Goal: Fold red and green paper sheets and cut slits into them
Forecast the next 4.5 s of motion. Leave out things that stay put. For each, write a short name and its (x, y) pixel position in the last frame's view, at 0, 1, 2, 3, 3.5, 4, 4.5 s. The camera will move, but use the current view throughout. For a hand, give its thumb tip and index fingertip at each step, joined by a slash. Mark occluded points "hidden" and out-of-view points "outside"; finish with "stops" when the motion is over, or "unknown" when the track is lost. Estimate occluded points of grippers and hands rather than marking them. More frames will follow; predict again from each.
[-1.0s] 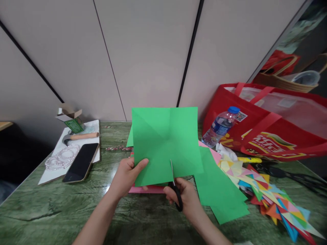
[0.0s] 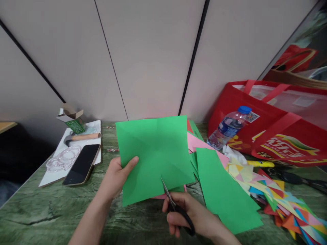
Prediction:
green paper sheet: (155, 157) (155, 158) (166, 159) stops
black-handled scissors: (174, 206) (175, 203) (181, 203) stops
left hand: (139, 160)/(141, 159) (140, 159)/(141, 158) (149, 167)/(149, 170) (148, 169)/(148, 173) stops
right hand: (165, 218)/(166, 212) (171, 223)/(161, 189) (164, 214)/(162, 192) (164, 213)/(165, 190) (164, 213)/(165, 196) (164, 209)/(167, 200) (167, 202)/(170, 202)

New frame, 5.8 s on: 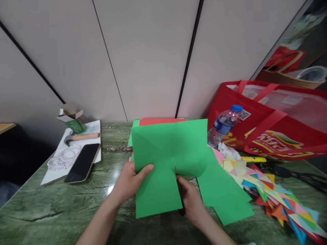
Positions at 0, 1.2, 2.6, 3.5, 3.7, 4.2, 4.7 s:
green paper sheet: (169, 160) (169, 162) (165, 169) (165, 170) stops
right hand: (164, 193)/(165, 183) (170, 186)/(166, 185) (165, 193)/(165, 184) (167, 192)/(166, 188) stops

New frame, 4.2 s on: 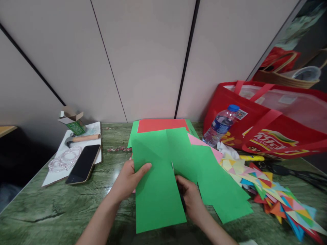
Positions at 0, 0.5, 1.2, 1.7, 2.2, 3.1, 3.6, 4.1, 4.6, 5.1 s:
green paper sheet: (163, 169) (163, 170) (165, 174) (166, 175) (165, 175) (163, 176) (163, 176) (162, 177) (134, 181) (138, 212)
black-handled scissors: (178, 187) (178, 187) (179, 187) (179, 185) (179, 185) (179, 185) (179, 186) (178, 186) (183, 192) (187, 181)
left hand: (151, 165)/(152, 168) (152, 166)/(153, 168) (155, 169)/(155, 174) (155, 169)/(157, 174) (156, 169)/(157, 175) (155, 168)/(157, 168) (155, 168)/(157, 165) (155, 168)/(157, 166) (130, 162)/(131, 162) (142, 186)/(148, 169)
right hand: (168, 191)/(166, 187) (167, 190)/(167, 186) (167, 190)/(165, 183) (165, 190)/(166, 181) (166, 190)/(166, 184) (167, 188)/(167, 185) (167, 190)/(166, 185) (166, 191)/(167, 187) (171, 191)/(173, 186) (174, 182)/(178, 172)

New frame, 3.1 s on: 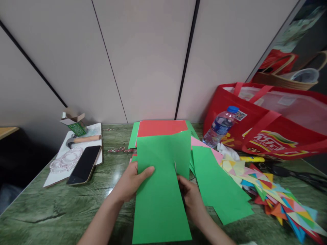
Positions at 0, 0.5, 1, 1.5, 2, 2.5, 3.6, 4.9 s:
green paper sheet: (163, 177) (163, 177) (162, 177) (135, 181) (139, 213) (140, 212) (166, 155) (137, 143)
black-handled scissors: (179, 186) (179, 186) (179, 187) (184, 192) (188, 181) (183, 185) (196, 175) (172, 192)
left hand: (156, 169)/(158, 169) (156, 168)/(158, 166) (156, 169)/(158, 167) (131, 163)/(132, 162) (143, 187)/(149, 170) (145, 182)/(150, 172) (159, 173)/(161, 158) (141, 157)/(141, 152)
right hand: (168, 189)/(167, 185) (167, 190)/(167, 186) (167, 191)/(168, 188) (171, 192)/(174, 187) (174, 183)/(178, 173) (174, 191)/(171, 182) (189, 172)/(194, 170) (167, 202)/(163, 192)

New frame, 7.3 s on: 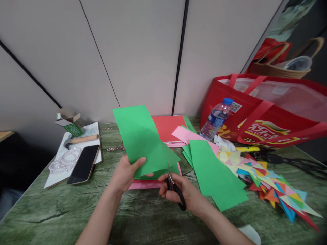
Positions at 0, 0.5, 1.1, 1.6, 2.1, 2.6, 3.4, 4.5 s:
right hand: (165, 196)/(161, 182) (165, 196)/(161, 183) (165, 194)/(161, 183) (165, 192)/(162, 183) (163, 191)/(163, 184) stops

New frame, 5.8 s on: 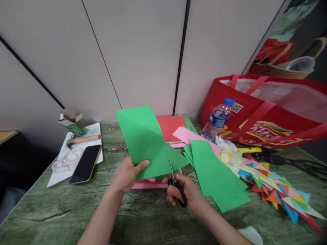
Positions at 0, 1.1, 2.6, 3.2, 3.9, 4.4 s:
green paper sheet: (149, 146) (150, 146) (156, 150) stops
right hand: (164, 187)/(163, 184) (165, 187)/(168, 186) (170, 184)/(164, 170) (168, 185)/(168, 181) (167, 185)/(171, 185) (166, 183)/(171, 186)

